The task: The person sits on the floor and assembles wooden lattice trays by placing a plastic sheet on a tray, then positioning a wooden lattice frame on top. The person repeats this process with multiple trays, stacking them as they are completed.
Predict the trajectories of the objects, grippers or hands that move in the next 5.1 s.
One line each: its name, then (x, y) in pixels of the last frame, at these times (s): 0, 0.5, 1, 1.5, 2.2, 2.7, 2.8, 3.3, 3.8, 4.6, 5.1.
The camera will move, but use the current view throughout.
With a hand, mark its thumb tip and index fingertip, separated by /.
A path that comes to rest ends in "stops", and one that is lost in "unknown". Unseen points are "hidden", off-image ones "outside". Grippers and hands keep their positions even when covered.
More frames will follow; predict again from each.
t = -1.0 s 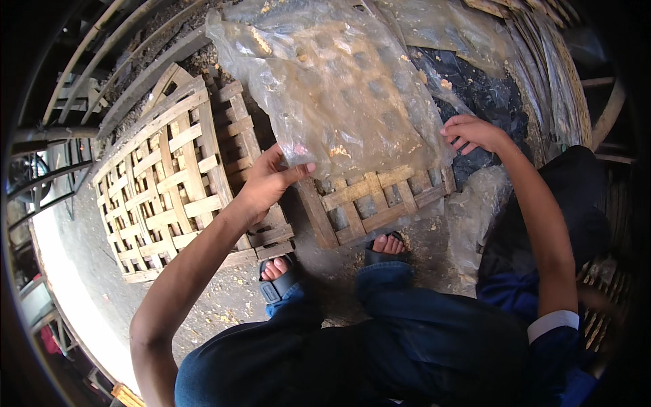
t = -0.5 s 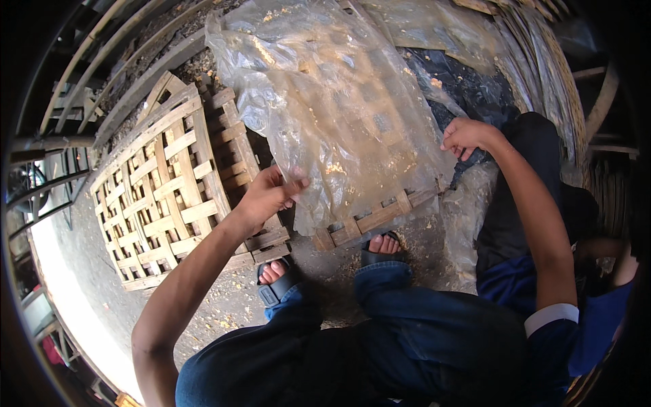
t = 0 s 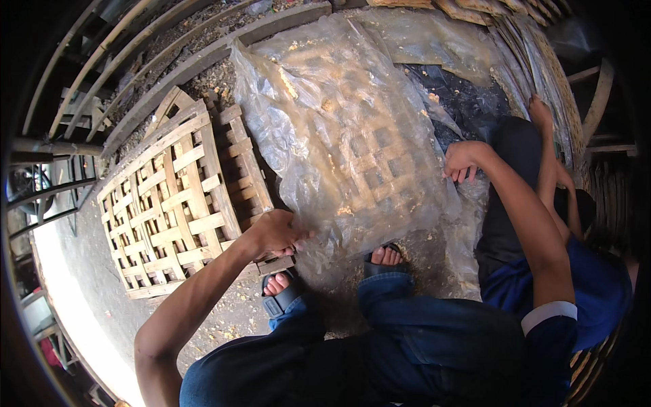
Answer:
translucent plastic sheet: (344, 140) (341, 134) (343, 134) (342, 129) (343, 127) (340, 129) (341, 129) (346, 126) stops
left hand: (310, 232)/(302, 238) (251, 160)/(249, 143) (274, 155)/(282, 133) (271, 134)/(278, 117) (266, 108)/(269, 93) (264, 106)/(267, 93) (264, 108)/(268, 94) (261, 105)/(262, 93) (301, 94)/(290, 70) (298, 86)/(295, 80) (261, 66)/(260, 60)
right hand: (445, 177)/(453, 176) (417, 112)/(426, 105) (432, 114)/(431, 114) (391, 71)/(399, 71) (387, 72)/(395, 73) (388, 73)/(395, 74) (392, 68)/(398, 70) (406, 66)/(413, 70) (388, 59)/(393, 47) (388, 68)/(391, 54) (398, 61)/(401, 47)

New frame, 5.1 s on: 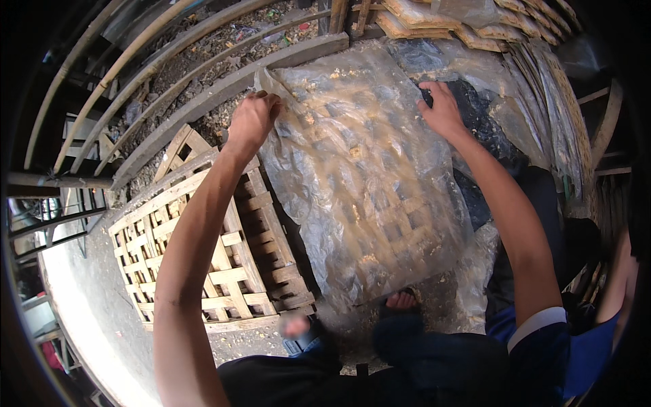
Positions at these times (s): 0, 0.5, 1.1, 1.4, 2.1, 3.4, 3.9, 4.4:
left hand: (279, 108)/(277, 100) (239, 131)/(237, 131) (234, 156)/(225, 151) (232, 150)/(231, 148) (229, 153)/(226, 150) (237, 149)/(239, 144) (284, 157)/(289, 136) (316, 126)/(307, 111)
right hand: (420, 102)/(423, 85) (408, 133)/(397, 116) (377, 187)/(363, 179) (395, 178)/(380, 167) (389, 185)/(376, 177) (388, 185)/(376, 176) (406, 141)/(397, 127) (419, 115)/(429, 107)

